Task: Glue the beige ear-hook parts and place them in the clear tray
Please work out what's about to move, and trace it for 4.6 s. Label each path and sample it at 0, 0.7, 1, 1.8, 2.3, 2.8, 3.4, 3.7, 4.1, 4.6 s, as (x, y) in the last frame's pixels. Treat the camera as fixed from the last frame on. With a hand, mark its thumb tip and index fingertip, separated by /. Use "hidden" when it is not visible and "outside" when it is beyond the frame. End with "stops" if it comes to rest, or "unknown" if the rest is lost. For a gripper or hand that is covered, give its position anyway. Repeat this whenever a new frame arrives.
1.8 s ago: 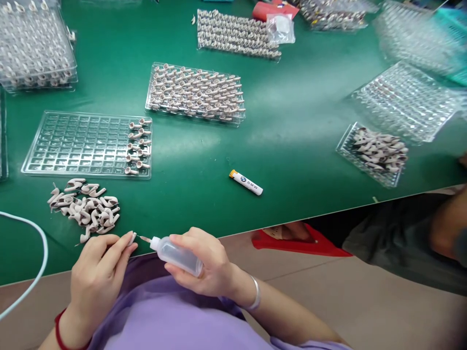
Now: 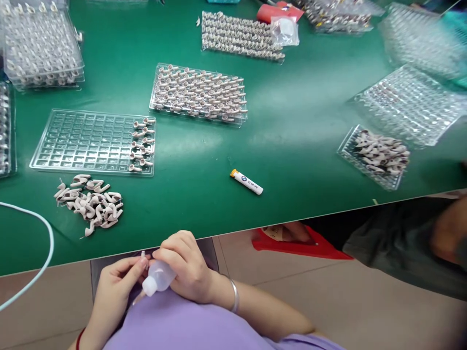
translucent glue bottle: (158, 277) (158, 276) (158, 276) (197, 243) (192, 272) (239, 229) (260, 238) (253, 236) (240, 239) (190, 218)
beige ear-hook part: (144, 258) (145, 254) (146, 254) (146, 257) (153, 258) (126, 206) (124, 160) stops
left hand: (150, 261)/(153, 265) (152, 257)/(152, 265) (152, 257)/(152, 261) (148, 262)/(148, 259) (153, 259)/(153, 260) (128, 211)/(133, 207) (115, 160)/(121, 161) (99, 184)/(97, 187) (102, 184)/(99, 191) (118, 187)/(120, 188)
right hand: (160, 260)/(153, 258) (160, 258)/(156, 260) (160, 257)/(156, 258) (175, 248)/(185, 238) (167, 281)/(176, 260) (215, 226)/(228, 216) (232, 228)/(243, 222) (226, 227)/(235, 224) (213, 233)/(222, 228) (176, 219)/(180, 213)

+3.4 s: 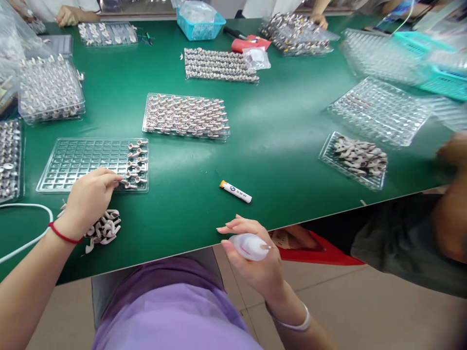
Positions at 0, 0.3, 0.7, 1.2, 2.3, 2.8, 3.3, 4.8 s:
translucent glue bottle: (250, 247) (243, 245) (230, 249) (183, 231) (174, 252) (170, 243) (171, 261) (170, 274)
beige ear-hook part: hidden hidden hidden (105, 207) (145, 260) (144, 260) (128, 256) (141, 279)
left hand: (115, 181)/(121, 181) (100, 203)/(99, 206) (103, 202)/(101, 210) (117, 205)/(119, 206) (148, 260)/(151, 269) (144, 263)/(148, 260) (124, 265)/(129, 251) (140, 286)/(142, 281)
right hand: (225, 239)/(233, 233) (218, 238)/(225, 235) (207, 245)/(213, 239) (170, 233)/(174, 226) (151, 268)/(158, 249) (156, 266)/(163, 236) (167, 275)/(164, 250) (167, 278)/(160, 253)

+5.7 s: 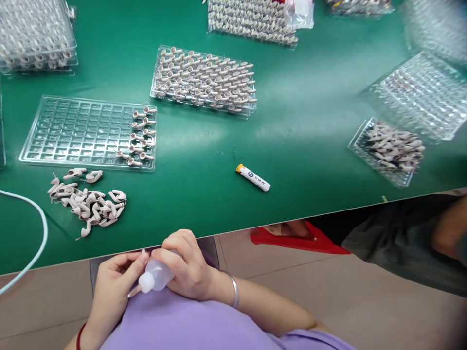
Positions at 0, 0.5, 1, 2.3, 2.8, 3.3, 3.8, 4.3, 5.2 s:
translucent glue bottle: (156, 275) (155, 274) (196, 244) (196, 245) (196, 244) (182, 237) (181, 249) (184, 250) (186, 243)
beige ear-hook part: (144, 254) (143, 254) (140, 259) (123, 142) stops
beige ear-hook part: hidden hidden hidden (90, 175) (120, 184) (150, 249) (149, 261) (151, 262) (131, 236)
left hand: (150, 260)/(150, 258) (149, 259)/(149, 260) (144, 267)/(144, 264) (94, 177)/(89, 178) (125, 185)/(125, 191) (146, 251)/(152, 247) (149, 261)/(155, 259) (150, 264)/(158, 258) (126, 244)/(134, 232)
right hand: (159, 262)/(153, 257) (160, 261)/(153, 256) (175, 245)/(186, 232) (177, 244)/(186, 234) (177, 244)/(186, 232) (160, 257)/(165, 229) (156, 272)/(163, 247) (158, 273)/(166, 247) (179, 254)/(185, 229)

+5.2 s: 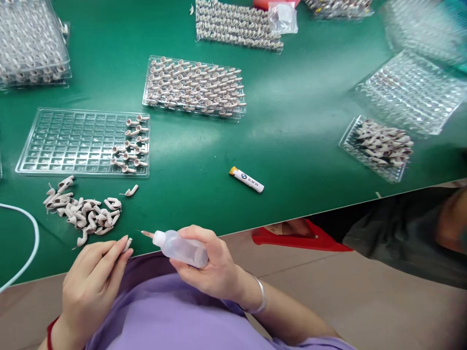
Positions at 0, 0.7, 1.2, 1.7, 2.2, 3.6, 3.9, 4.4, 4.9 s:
translucent glue bottle: (182, 249) (178, 260) (177, 259) (186, 260) (155, 284) (192, 244) (199, 238) (202, 222) (203, 221)
beige ear-hook part: (128, 244) (130, 242) (130, 242) (130, 243) (139, 266) (137, 272) (138, 262) (113, 135) (119, 139)
left hand: (123, 252)/(130, 239) (123, 249)/(131, 240) (124, 250)/(130, 240) (122, 253)/(130, 243) (145, 272)/(147, 273) (134, 278)/(137, 274) (136, 267)/(139, 262) (108, 135)/(116, 137) (121, 152)/(122, 156)
right hand: (176, 260)/(180, 235) (170, 273)/(172, 243) (171, 272)/(172, 243) (178, 277)/(179, 242) (159, 269)/(150, 267) (170, 256)/(180, 239) (176, 246)/(186, 230) (180, 230)/(189, 215) (180, 230)/(189, 215)

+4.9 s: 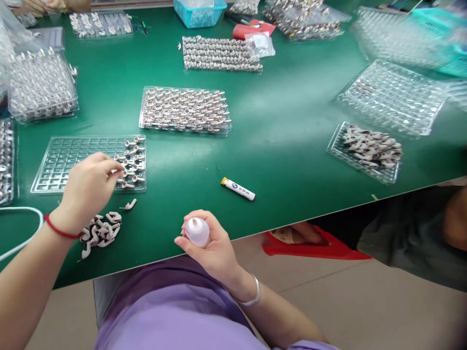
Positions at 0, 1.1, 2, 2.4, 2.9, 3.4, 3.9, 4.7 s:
translucent glue bottle: (197, 230) (167, 261) (170, 246) (174, 267) (174, 268) (174, 268) (162, 293) (153, 293)
beige ear-hook part: (130, 205) (147, 269) (130, 258) (130, 255) (130, 254) (130, 254) (140, 279) (142, 270)
left hand: (123, 172)/(123, 174) (149, 273)/(145, 296) (131, 265)/(135, 255) (125, 263)/(129, 252) (127, 262)/(131, 251) (126, 262)/(131, 251) (144, 286)/(147, 285) (149, 275)/(151, 286)
right hand: (176, 240)/(184, 226) (155, 277)/(155, 253) (162, 266)/(165, 233) (169, 275)/(165, 251) (170, 278)/(164, 252) (170, 277)/(164, 252) (164, 282)/(155, 271) (158, 277)/(151, 276)

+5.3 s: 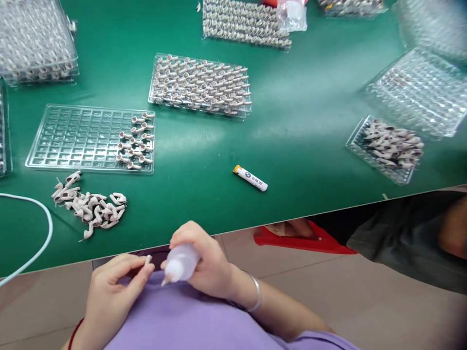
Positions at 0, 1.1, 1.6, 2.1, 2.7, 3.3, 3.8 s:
translucent glue bottle: (181, 263) (205, 218) (205, 217) (202, 225) (199, 219) (169, 242) (174, 245)
beige ear-hook part: (147, 261) (121, 119) stops
beige ear-hook part: hidden hidden hidden (120, 192) (132, 204) (149, 259) (151, 263)
left hand: (149, 265)/(151, 266) (118, 120)/(125, 124) (121, 171)/(122, 177) (125, 193)/(117, 200) (129, 212)/(134, 205) (141, 261)/(157, 255) (141, 264)/(158, 257)
right hand: (168, 258)/(172, 248) (183, 225)/(196, 211) (184, 225)/(196, 213) (183, 234)/(194, 218) (182, 233)/(192, 211) (153, 266)/(156, 233) (156, 272)/(162, 238)

